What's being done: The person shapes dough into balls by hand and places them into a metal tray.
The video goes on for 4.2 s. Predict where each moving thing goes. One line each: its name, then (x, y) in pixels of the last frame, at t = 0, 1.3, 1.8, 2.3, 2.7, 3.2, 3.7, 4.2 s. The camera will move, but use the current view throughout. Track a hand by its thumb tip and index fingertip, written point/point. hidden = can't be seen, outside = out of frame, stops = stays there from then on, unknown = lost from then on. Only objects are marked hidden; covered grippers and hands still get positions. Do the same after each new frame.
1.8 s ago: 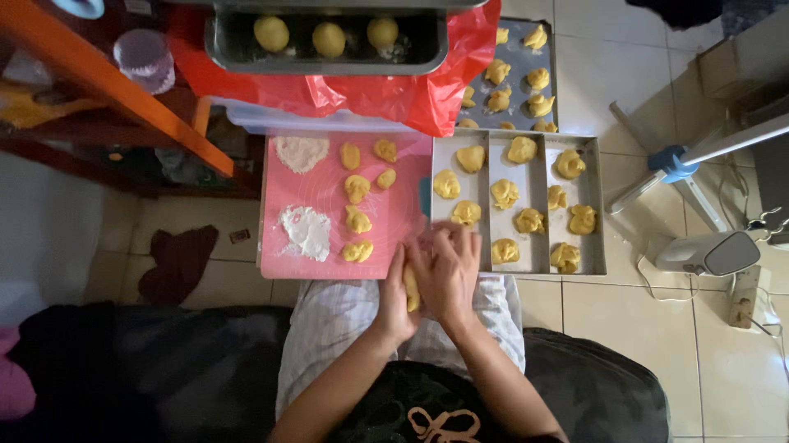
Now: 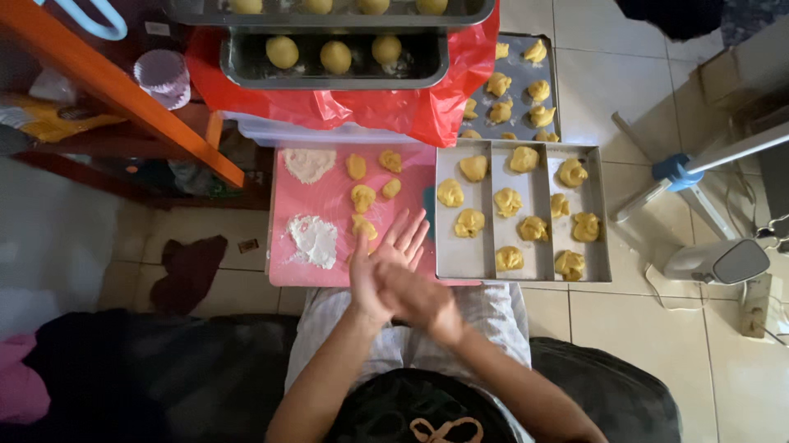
left hand: (369, 226)/(416, 211) (376, 249)/(435, 223) (376, 233)/(425, 224) (361, 229)/(409, 210) (383, 233)/(418, 222) (363, 238)/(398, 214) (362, 238)/(410, 209) (377, 247)/(415, 218)
right hand: (368, 291)/(368, 272) (374, 287)/(372, 270) (387, 273)/(390, 251) (378, 289)/(384, 268) (388, 254)/(410, 232) (385, 289)/(388, 269) (370, 293)/(372, 267) (368, 293)/(371, 271)

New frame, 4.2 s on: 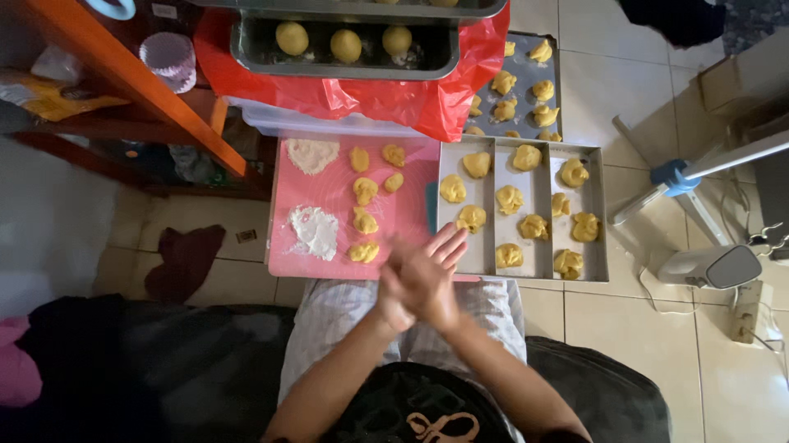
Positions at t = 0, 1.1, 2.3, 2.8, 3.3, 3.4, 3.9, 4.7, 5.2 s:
yellow dough piece: hidden (414, 267) (411, 267) (404, 289) (400, 287) (400, 286) (403, 279) (409, 268) (389, 287)
left hand: (383, 246)/(421, 218) (365, 237)/(409, 214) (384, 246)/(428, 222) (377, 238)/(420, 219) (381, 243)/(437, 226) (373, 234)/(419, 220) (374, 232)/(417, 216) (370, 238)/(426, 221) (362, 236)/(409, 219)
right hand: (372, 292)/(376, 269) (392, 275)/(412, 255) (367, 304)/(372, 285) (377, 304)/(391, 300) (379, 293)/(387, 275) (378, 292)/(386, 275) (388, 256)/(431, 246) (378, 272)/(386, 257) (363, 291)/(372, 273)

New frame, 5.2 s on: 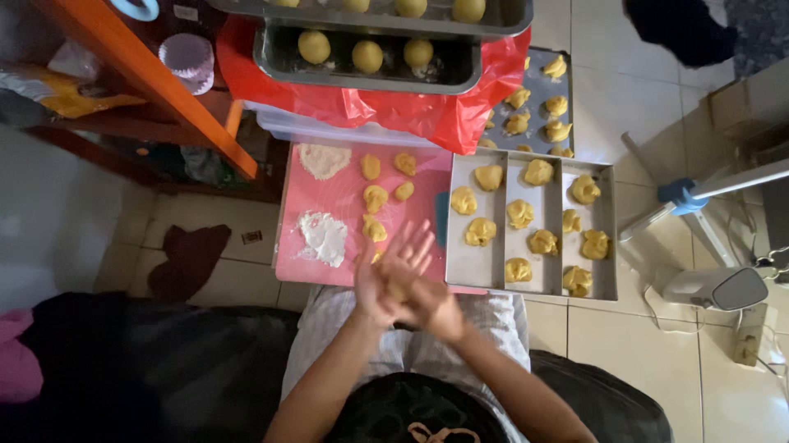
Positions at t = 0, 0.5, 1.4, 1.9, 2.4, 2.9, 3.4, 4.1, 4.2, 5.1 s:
yellow dough piece: (397, 289) hidden hidden (418, 274) (416, 272) (414, 269) (413, 267) (382, 271) (395, 277) (406, 288)
left hand: (371, 237)/(418, 222) (380, 247)/(436, 228) (402, 250)/(449, 238) (379, 243)/(421, 228) (391, 253)/(425, 232) (372, 237)/(413, 218) (381, 237)/(430, 219) (338, 222)/(398, 201) (344, 231)/(411, 209) (384, 277)/(407, 265)
right hand: (371, 293)/(381, 275) (378, 293)/(387, 274) (369, 309)/(375, 282) (401, 274)/(420, 257) (376, 302)/(380, 280) (378, 276)/(397, 253) (383, 280)/(394, 263) (421, 274)/(441, 231) (394, 296)/(402, 257) (416, 281)/(410, 265)

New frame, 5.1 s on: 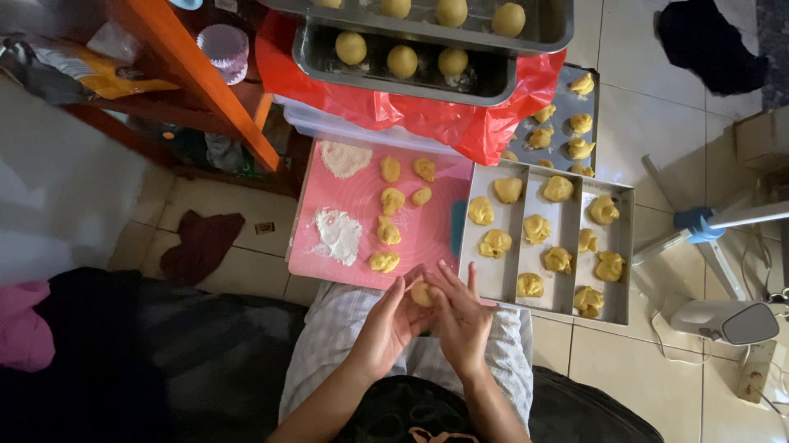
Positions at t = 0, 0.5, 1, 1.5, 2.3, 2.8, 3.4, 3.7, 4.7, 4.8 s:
yellow dough piece: (423, 294) (424, 289) (422, 295) (424, 287) (430, 272) (427, 288) (428, 284) (429, 288) (428, 281) (426, 278)
left hand: (402, 281)/(425, 271) (409, 283)/(430, 264) (405, 273)/(432, 277) (414, 278)/(423, 261) (425, 264)/(438, 254) (423, 263)/(443, 265) (412, 261)/(440, 260) (423, 268)/(440, 257) (419, 270)/(430, 254) (419, 270)/(428, 252)
right hand: (435, 288)/(430, 271) (412, 304)/(433, 261) (426, 290)/(422, 280) (414, 293)/(422, 269) (426, 275)/(434, 253) (433, 281)/(430, 278) (433, 279)/(430, 267) (447, 283)/(439, 271) (448, 277)/(446, 267) (433, 280)/(442, 272)

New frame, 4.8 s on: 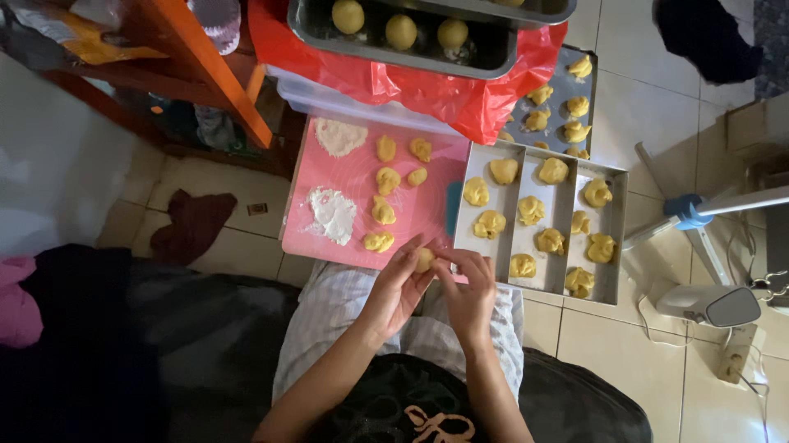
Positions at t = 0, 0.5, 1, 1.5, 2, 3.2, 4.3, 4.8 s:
yellow dough piece: (423, 260) (422, 262) (419, 260) (417, 258) (417, 250) (346, 211) (476, 253) (479, 254)
left hand: (415, 251)/(424, 234) (408, 245)/(429, 238) (410, 247)/(423, 232) (407, 246)/(421, 230) (397, 249)/(433, 259) (407, 269)/(413, 271) (411, 261)/(424, 285) (411, 259)/(425, 284)
right hand: (430, 262)/(439, 254) (426, 263)/(432, 260) (424, 262)/(434, 255) (442, 260)/(434, 253) (418, 257)/(423, 239) (342, 214)/(338, 210) (481, 251)/(480, 245) (489, 233)/(490, 217)

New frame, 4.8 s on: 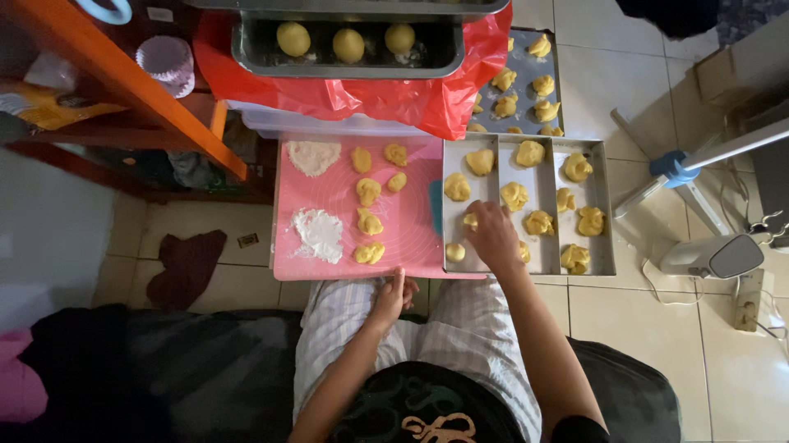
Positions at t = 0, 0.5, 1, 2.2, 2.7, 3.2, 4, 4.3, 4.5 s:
yellow dough piece: (472, 220) (431, 266) (446, 292) hidden hidden hidden hidden hidden hidden
left hand: (400, 267)/(419, 289) (392, 246)/(429, 223) (404, 259)/(441, 235) (406, 233)/(447, 219) (397, 235)/(448, 222) (390, 232)/(440, 215) (389, 229)/(439, 210) (389, 227)/(440, 210) (404, 224)/(464, 219)
right hand: (470, 228)/(469, 212) (440, 281)/(448, 245) (430, 292)/(424, 292) (418, 242)/(478, 236) (415, 260)/(415, 244) (426, 286)/(427, 279) (389, 293)/(395, 273) (382, 298)/(385, 276) (386, 290)/(389, 275)

